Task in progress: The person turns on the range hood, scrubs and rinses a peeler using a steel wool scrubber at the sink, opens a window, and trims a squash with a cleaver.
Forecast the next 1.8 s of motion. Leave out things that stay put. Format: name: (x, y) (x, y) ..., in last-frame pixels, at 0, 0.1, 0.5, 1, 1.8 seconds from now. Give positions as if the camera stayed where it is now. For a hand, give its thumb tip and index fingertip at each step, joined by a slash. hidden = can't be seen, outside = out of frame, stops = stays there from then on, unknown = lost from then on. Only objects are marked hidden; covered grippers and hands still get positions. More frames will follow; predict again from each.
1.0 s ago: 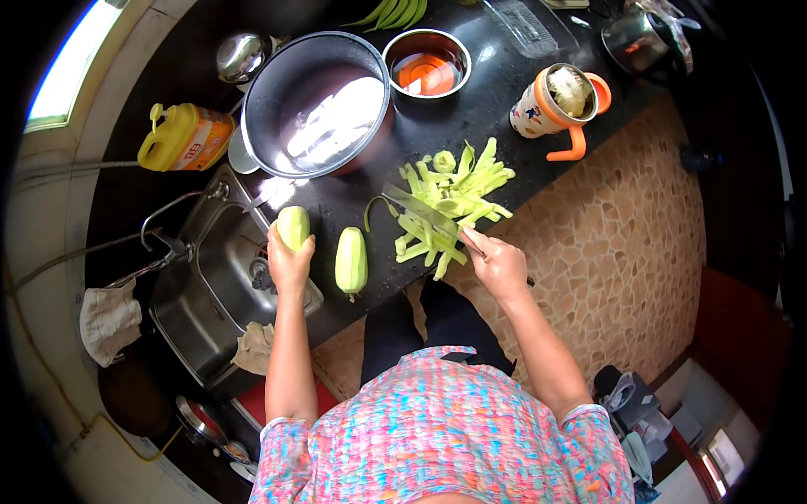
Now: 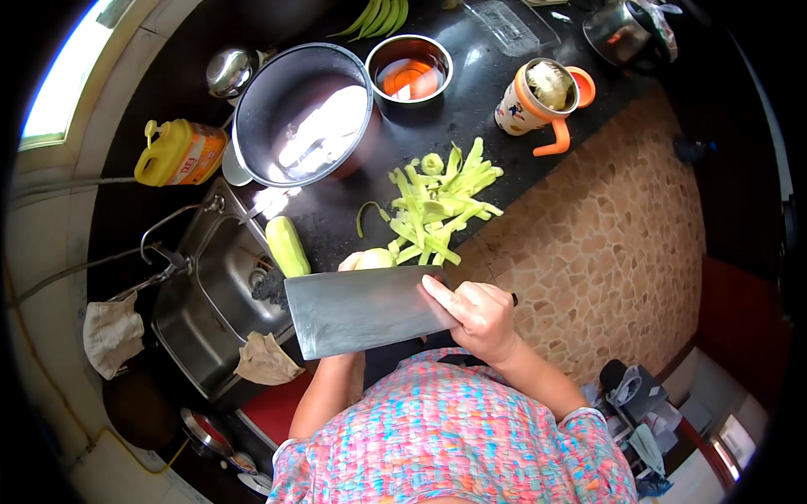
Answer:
steel cleaver: (368, 310) (375, 310) (394, 305) (394, 297) (420, 213)
peeled pale green squash: (375, 260) (381, 259) (398, 256) (402, 250) (367, 263)
left hand: (356, 274)/(359, 257) (361, 276)/(364, 257) (406, 277)/(390, 248) (407, 272)/(390, 247) (380, 274)/(357, 236)
right hand: (449, 302)/(428, 281) (453, 305)/(434, 282) (471, 303)/(456, 280) (466, 292)/(453, 270) (454, 250)/(450, 237)

